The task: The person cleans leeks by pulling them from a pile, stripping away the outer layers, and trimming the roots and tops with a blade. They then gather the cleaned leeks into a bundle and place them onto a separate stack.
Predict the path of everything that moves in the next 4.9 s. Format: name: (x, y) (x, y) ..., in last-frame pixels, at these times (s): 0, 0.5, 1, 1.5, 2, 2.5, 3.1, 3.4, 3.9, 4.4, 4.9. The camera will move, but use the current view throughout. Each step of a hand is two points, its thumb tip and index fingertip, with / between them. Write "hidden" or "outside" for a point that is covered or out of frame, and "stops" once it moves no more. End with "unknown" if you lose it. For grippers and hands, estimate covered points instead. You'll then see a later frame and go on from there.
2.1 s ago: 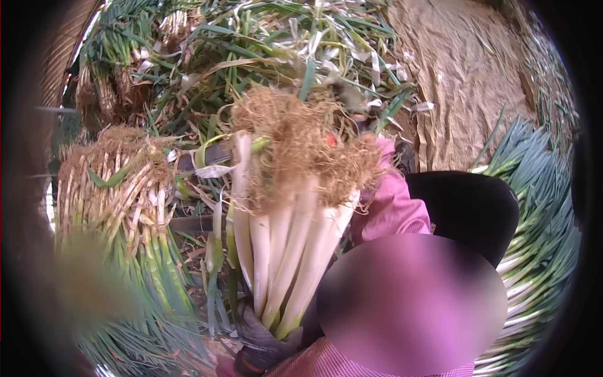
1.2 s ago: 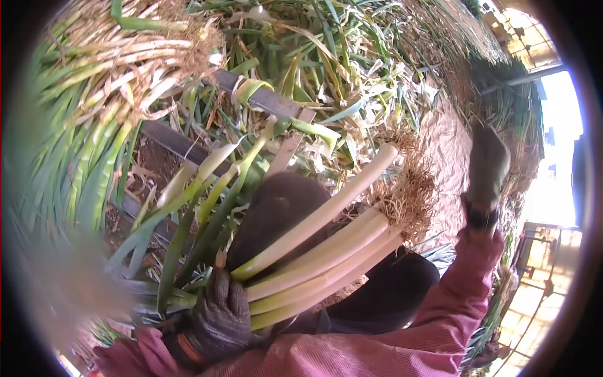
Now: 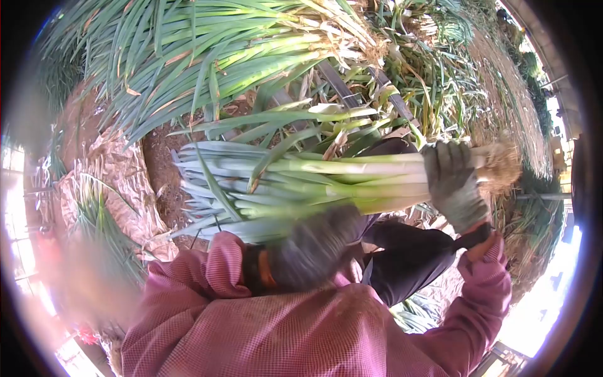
bundle of peeled white leeks: (330, 184) (405, 188) (416, 262) (420, 266) (461, 341) outside outside hidden hidden hidden hidden
handful of loose leek leaves: hidden hidden hidden hidden hidden hidden hidden (306, 133) (321, 120) (429, 76) hidden
left hand: (357, 236)/(353, 206) (227, 52)/(217, 37) (456, 248)/(448, 227) outside (396, 332)/(415, 319) outside (340, 101)/(338, 83) (295, 95)/(284, 54) (324, 141)/(322, 126) (301, 1)/outside (296, 24)/(291, 8)
right hand: (436, 168)/(433, 149) (538, 235)/(554, 212) (472, 307)/(480, 302) (448, 304)/(463, 295) (469, 356)/(472, 359) outside outside (408, 347)/(422, 351) (346, 152)/(339, 123) (462, 97)/(469, 88) (402, 194)/(405, 189)

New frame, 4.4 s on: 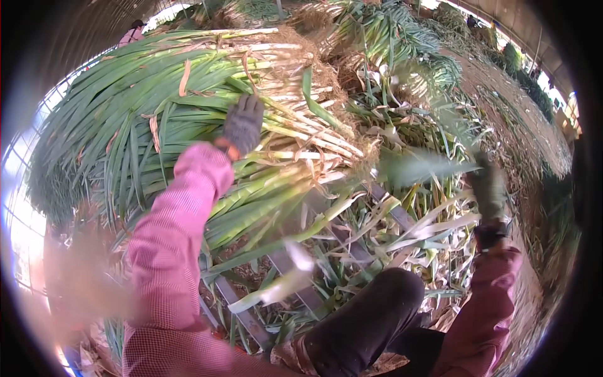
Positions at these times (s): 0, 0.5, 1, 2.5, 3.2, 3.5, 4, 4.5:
handful of unpeeled leeks: (240, 115) (240, 130) (277, 247) (270, 289) (272, 244) (280, 247) (292, 257) (300, 256)
metal peeling tool with hose: hidden hidden hidden (328, 323) (283, 318) (286, 316) (283, 331) (288, 330)
left hand: (267, 128)/(262, 108) (270, 156)/(262, 135) (314, 255)/(286, 226) (278, 316)/(280, 304) (265, 257)/(262, 247) (281, 268)/(275, 257) (292, 266)/(289, 259) (296, 270)/(295, 259)
right hand: (469, 190)/(475, 174) (411, 316)/(415, 309) (376, 357)/(377, 354) (312, 324)/(305, 324) (260, 342)/(267, 330) (262, 338)/(269, 324) (256, 353)/(264, 341) (261, 351)/(267, 340)

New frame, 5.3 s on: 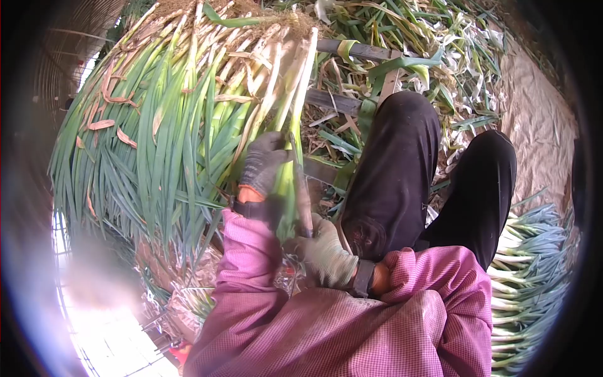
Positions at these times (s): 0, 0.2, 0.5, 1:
handful of unpeeled leeks: (286, 137) (287, 134) (290, 131) (287, 118)
metal peeling tool with hose: (303, 205) (304, 211) (314, 171) (310, 96)
left hand: (286, 151)/(286, 138) (288, 151)/(287, 138) (292, 153)/(287, 138) (299, 151)/(295, 143)
right hand: (286, 246)/(289, 229) (290, 251)/(291, 234) (294, 216)/(296, 199) (295, 120)/(297, 119)

